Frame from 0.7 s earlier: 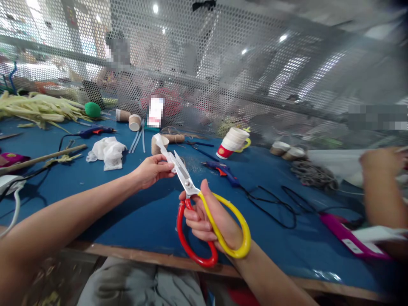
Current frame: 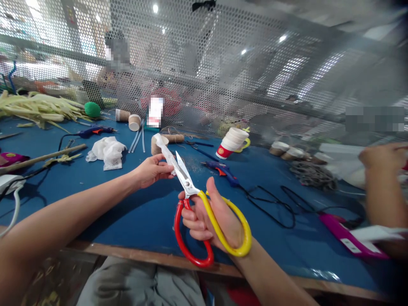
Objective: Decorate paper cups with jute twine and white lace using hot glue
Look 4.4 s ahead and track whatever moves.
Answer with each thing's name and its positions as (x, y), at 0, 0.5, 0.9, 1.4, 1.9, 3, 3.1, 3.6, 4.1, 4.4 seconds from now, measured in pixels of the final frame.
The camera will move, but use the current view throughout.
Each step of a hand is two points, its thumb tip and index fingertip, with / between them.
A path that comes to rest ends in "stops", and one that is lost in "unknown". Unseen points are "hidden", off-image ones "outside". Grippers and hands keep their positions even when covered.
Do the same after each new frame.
scissors with red and yellow handles: (198, 200) (195, 198) (191, 197) (192, 197) (192, 198) (192, 193) (192, 193) (192, 192) stops
white lace strip: (165, 152) (166, 153) (164, 153) (164, 153) (164, 153) (165, 155) (165, 155) (166, 158) (167, 160) (167, 161)
left hand: (176, 169)/(175, 159) (176, 163)/(177, 160) (171, 158)/(172, 162) (171, 159)/(172, 162) (169, 160)/(171, 162) (170, 162)/(174, 161) (172, 162)/(174, 161) (172, 164)/(175, 164) (176, 168)/(176, 167) (177, 169)/(176, 168)
right hand: (208, 178)/(184, 197) (202, 176)/(181, 195) (197, 176)/(177, 196) (197, 177)/(178, 196) (197, 178)/(178, 197) (197, 174)/(178, 193) (196, 174)/(178, 193) (195, 173)/(178, 193) stops

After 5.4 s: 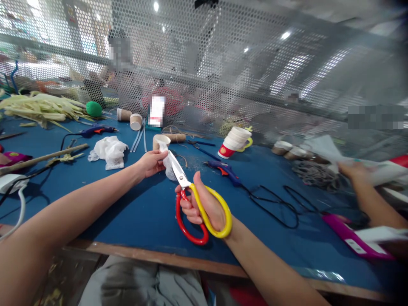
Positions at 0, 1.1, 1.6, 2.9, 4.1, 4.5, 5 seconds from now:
left hand: (168, 153)/(168, 153) (169, 154)/(170, 153) (168, 153)/(171, 152) (169, 154)/(171, 153) (174, 159)/(174, 156) (173, 154)/(171, 156) (167, 150)/(169, 154)

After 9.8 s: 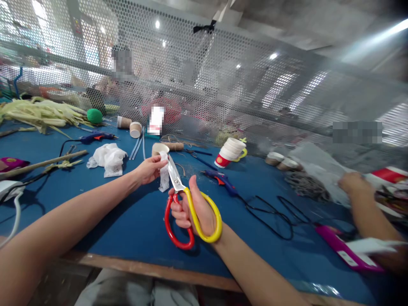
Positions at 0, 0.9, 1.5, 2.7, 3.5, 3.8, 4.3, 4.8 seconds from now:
scissors with red and yellow handles: (184, 194) (187, 198) (187, 198) (187, 198) (187, 197) (187, 196) (192, 205) (194, 208)
left hand: (169, 163)/(170, 158) (169, 158)/(171, 160) (171, 160)/(172, 159) (170, 158)/(170, 159) (174, 161)/(173, 160) (175, 162)/(173, 161) (173, 153)/(172, 161) (176, 160)/(173, 160)
right hand: (193, 176)/(172, 193) (194, 180)/(175, 198) (193, 180)/(175, 198) (191, 179)/(174, 198) (195, 178)/(176, 197) (195, 177)/(176, 196) (197, 187)/(179, 200) (202, 195)/(181, 205)

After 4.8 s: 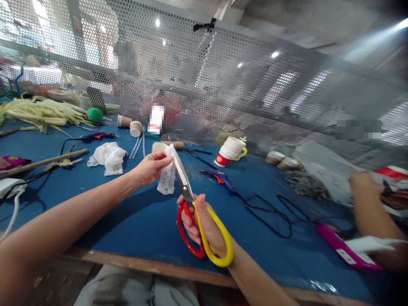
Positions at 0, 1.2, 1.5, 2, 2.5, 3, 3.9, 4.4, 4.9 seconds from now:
scissors with red and yellow handles: (193, 206) (198, 208) (198, 204) (199, 204) (200, 205) (200, 205) (201, 206) (202, 203) (202, 202)
right hand: (201, 192)/(181, 203) (213, 197)/(181, 203) (210, 190)/(182, 201) (209, 192)/(185, 202) (207, 192)/(185, 202) (206, 193)/(185, 203) (210, 194)/(186, 203) (208, 191)/(187, 201) (210, 190)/(186, 200)

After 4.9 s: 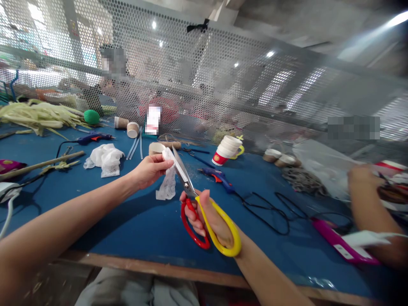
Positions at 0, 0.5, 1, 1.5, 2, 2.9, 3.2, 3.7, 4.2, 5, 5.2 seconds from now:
scissors with red and yellow handles: (196, 201) (197, 201) (196, 199) (212, 196) (225, 213) stops
white lace strip: (169, 177) (168, 178) (170, 180) (166, 179) (171, 178) (143, 180) (150, 174) (153, 152) (170, 169) (178, 173) (163, 161)
white lace piece: hidden hidden hidden hidden hidden (187, 180) (182, 176) (139, 178) (136, 187) stops
left hand: (177, 163)/(174, 162) (176, 165)/(174, 163) (178, 169)/(177, 167) (171, 164)/(169, 164) (177, 162)/(172, 162) (152, 164)/(152, 162) (160, 157)/(159, 159) (163, 131)/(159, 134) (165, 149)/(160, 148) (177, 174)/(171, 178) (158, 157)/(156, 157)
right hand: (204, 189)/(182, 199) (203, 185)/(183, 199) (201, 179)/(182, 197) (200, 197)/(206, 192) (203, 194)/(203, 187) (188, 178)/(182, 175) (182, 176)/(176, 174) (146, 168)/(145, 169) (168, 175)/(170, 180) (186, 167)/(190, 169) (176, 165)/(178, 165)

